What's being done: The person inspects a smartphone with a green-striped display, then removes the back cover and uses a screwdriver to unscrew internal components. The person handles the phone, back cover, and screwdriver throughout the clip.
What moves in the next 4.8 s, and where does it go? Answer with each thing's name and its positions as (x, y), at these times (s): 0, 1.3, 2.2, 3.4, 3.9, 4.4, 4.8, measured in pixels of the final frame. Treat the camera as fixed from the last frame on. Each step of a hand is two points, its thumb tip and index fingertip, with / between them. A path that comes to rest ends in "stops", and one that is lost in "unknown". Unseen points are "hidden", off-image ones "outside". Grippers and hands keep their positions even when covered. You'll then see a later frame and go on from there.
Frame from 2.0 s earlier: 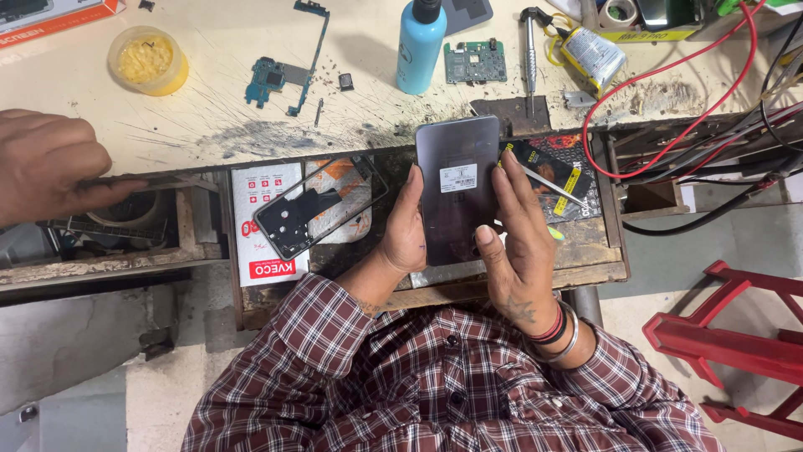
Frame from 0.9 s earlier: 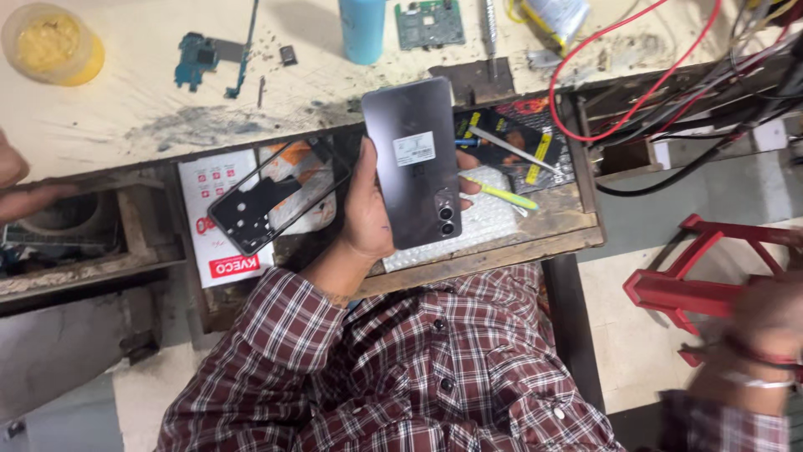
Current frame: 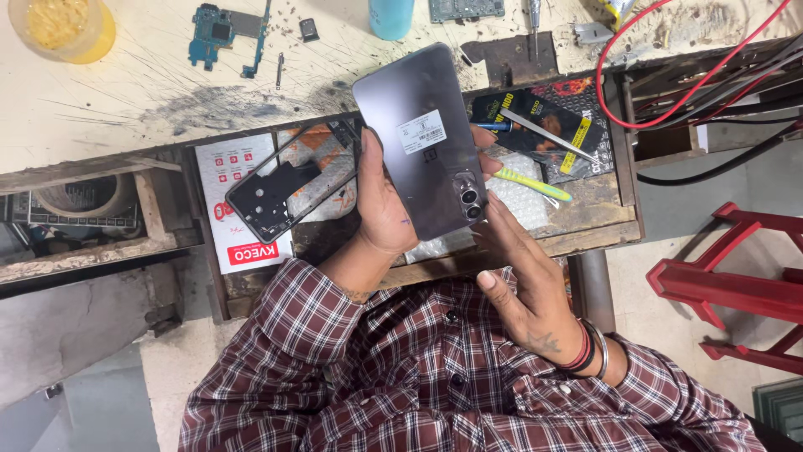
dark smartphone: (420, 142) (432, 146) (431, 148) (427, 158) (371, 142) (377, 170) (438, 184)
grey phone back cover: (420, 142) (432, 146) (431, 148) (427, 158) (371, 142) (377, 170) (438, 184)
green and blue toothbrush: (529, 183) (529, 183) (529, 183) (529, 183) (520, 155) (551, 151) (530, 160)
thin metal pry blade: (590, 33) (590, 33) (590, 33) (590, 33) (590, 33) (590, 33) (574, 91)
left hand: (359, 128)/(458, 117) (373, 141)/(463, 116) (372, 144)/(466, 123) (362, 152)/(469, 139) (289, 147)/(418, 125) (306, 160)/(423, 142) (386, 153)/(476, 153)
right hand: (480, 271)/(492, 205) (482, 261)/(489, 195) (518, 243)/(490, 198) (534, 224)/(529, 198) (544, 183)/(554, 167) (565, 164)/(575, 148) (594, 51)/(594, 29)

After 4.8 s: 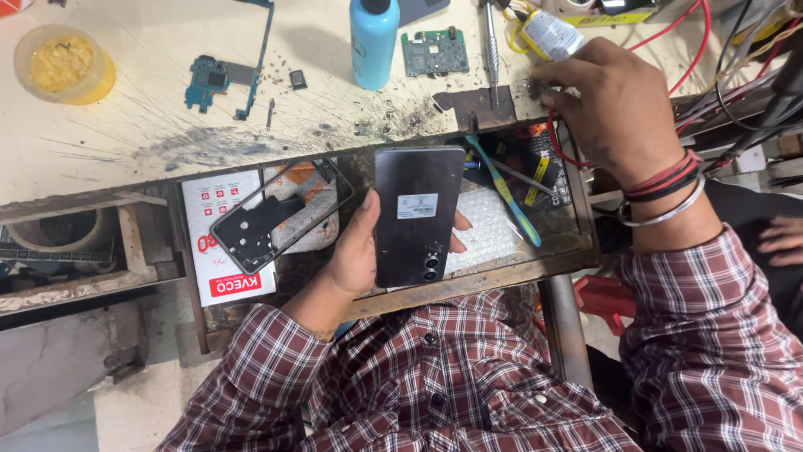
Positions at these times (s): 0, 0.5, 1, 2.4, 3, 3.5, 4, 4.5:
dark smartphone: (417, 215) (431, 223) (455, 221) (453, 224) (441, 236) (444, 236) stops
grey phone back cover: (417, 215) (431, 223) hidden hidden (441, 236) (444, 236) stops
thin metal pry blade: (533, 132) (521, 190) (509, 248) (508, 250) hidden hidden hidden hidden
left hand: (368, 186)/(450, 186) (388, 201)/(457, 195) (428, 263)/(469, 190) (423, 258)/(474, 195) (405, 211)/(470, 219) (411, 210)/(475, 224) (413, 210)/(477, 224) (416, 208)/(477, 232)
right hand: (548, 99)/(546, 80) (547, 98)/(558, 77) (513, 252)/(503, 196) (502, 260)/(505, 200) (518, 195)/(528, 173) (512, 189)/(518, 169) stops

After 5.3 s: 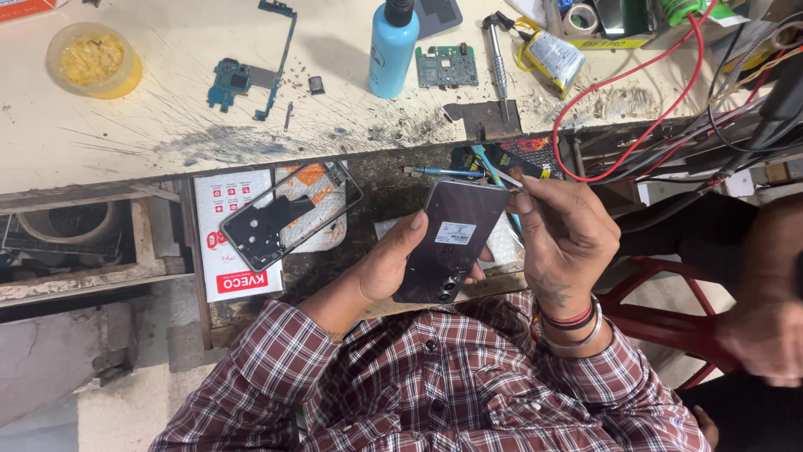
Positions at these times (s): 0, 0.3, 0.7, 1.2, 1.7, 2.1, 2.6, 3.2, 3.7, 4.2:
dark smartphone: (450, 242) (451, 243) (451, 242) (448, 242) (448, 244) (449, 246) (450, 248) (464, 235) (475, 230) (470, 235)
grey phone back cover: (450, 242) (451, 243) (451, 242) (448, 242) (448, 244) (449, 246) (450, 248) (461, 240) (475, 235) hidden
thin metal pry blade: hidden hidden hidden hidden hidden hidden hidden (519, 218) (519, 226) (518, 235)
left hand: (417, 212)/(481, 224) (416, 216)/(480, 231) (451, 238)/(479, 230) (451, 238)/(477, 232) (451, 238)/(477, 237) (452, 242)/(478, 233) (453, 249)/(482, 233) (470, 260)/(491, 196) (483, 256)/(484, 200) (483, 255)/(484, 242)
right hand: (523, 194)/(527, 181) (514, 194)/(527, 186) (507, 191)/(516, 184) (506, 188)/(514, 181) (514, 196)/(518, 175) (516, 198)/(521, 178) (516, 206)/(518, 187) (524, 226)/(517, 207) (513, 234)/(513, 218) (505, 247)/(508, 228)

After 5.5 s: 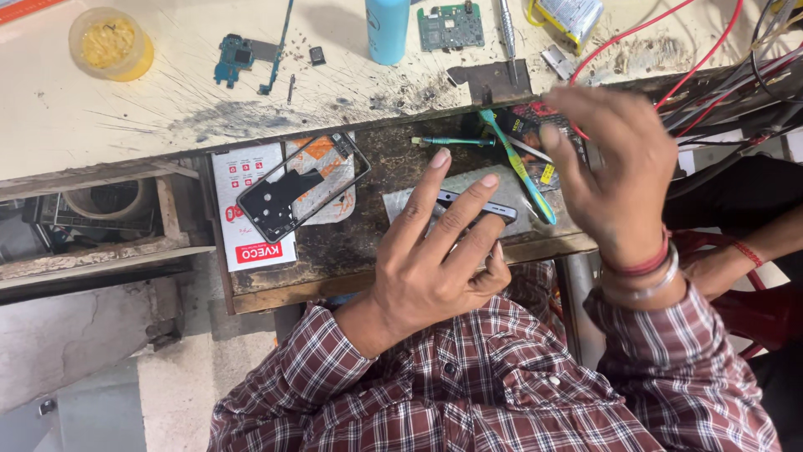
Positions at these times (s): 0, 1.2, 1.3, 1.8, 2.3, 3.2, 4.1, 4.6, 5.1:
dark smartphone: (477, 211) (501, 213) (500, 212) (503, 212) (468, 207) (457, 210) (412, 182) (372, 175) (355, 179)
grey phone back cover: hidden hidden hidden hidden (489, 254) (490, 284) (511, 310) (510, 294) (506, 284)
left hand: (493, 239)/(490, 216) (455, 238)/(514, 183) (460, 230)/(523, 191) (469, 233)/(517, 187) (434, 200)/(498, 187) (414, 162)/(498, 173) (334, 154)/(439, 119) (278, 179)/(381, 113) (255, 198)/(348, 116)
right hand: (552, 128)/(555, 103) (518, 225)/(532, 217) (512, 223)/(525, 213) (492, 236)/(521, 228) (502, 267)/(521, 262) (524, 301)/(537, 300) (563, 375)/(571, 360) (559, 355)/(596, 364) (559, 347)/(581, 350)

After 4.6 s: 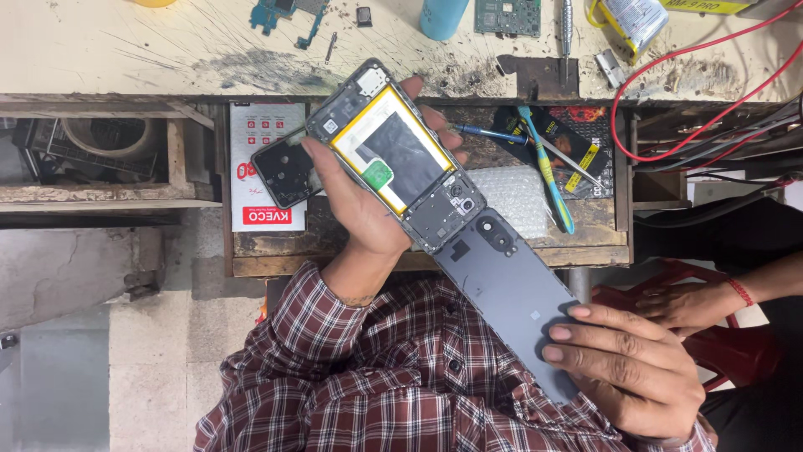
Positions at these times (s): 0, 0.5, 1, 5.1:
dark smartphone: (395, 156) (377, 157) (276, 134) (437, 219)
left hand: (297, 143)/(415, 92) (270, 160)/(381, 89) (173, 170)/(264, 66) (443, 162)/(487, 205)
right hand: (555, 366)/(592, 380) (557, 358)/(580, 364) (565, 358)/(590, 367) unknown

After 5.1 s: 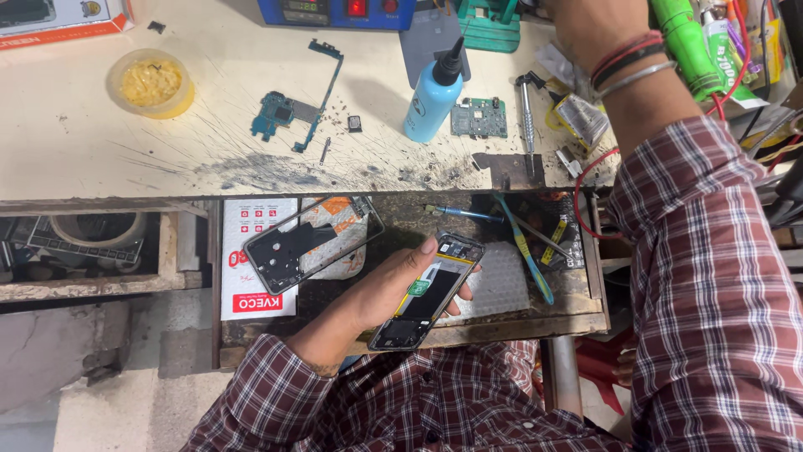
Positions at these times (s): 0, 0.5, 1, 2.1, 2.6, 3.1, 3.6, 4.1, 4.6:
dark smartphone: (427, 294) (428, 294) (429, 296) (455, 277) (451, 281) (456, 270) stops
small blue screwdriver: (463, 213) (463, 213) (463, 213) (463, 213) (454, 208) (544, 276) (557, 276) (477, 283) (467, 275)
left hand: (429, 238)/(472, 275) (430, 242)/(472, 277) (429, 242)/(466, 290) (438, 329)/(437, 234) (431, 318)/(432, 242) (426, 315)/(427, 237) (423, 325)/(415, 235) (428, 318)/(416, 234) (433, 318)/(420, 241)

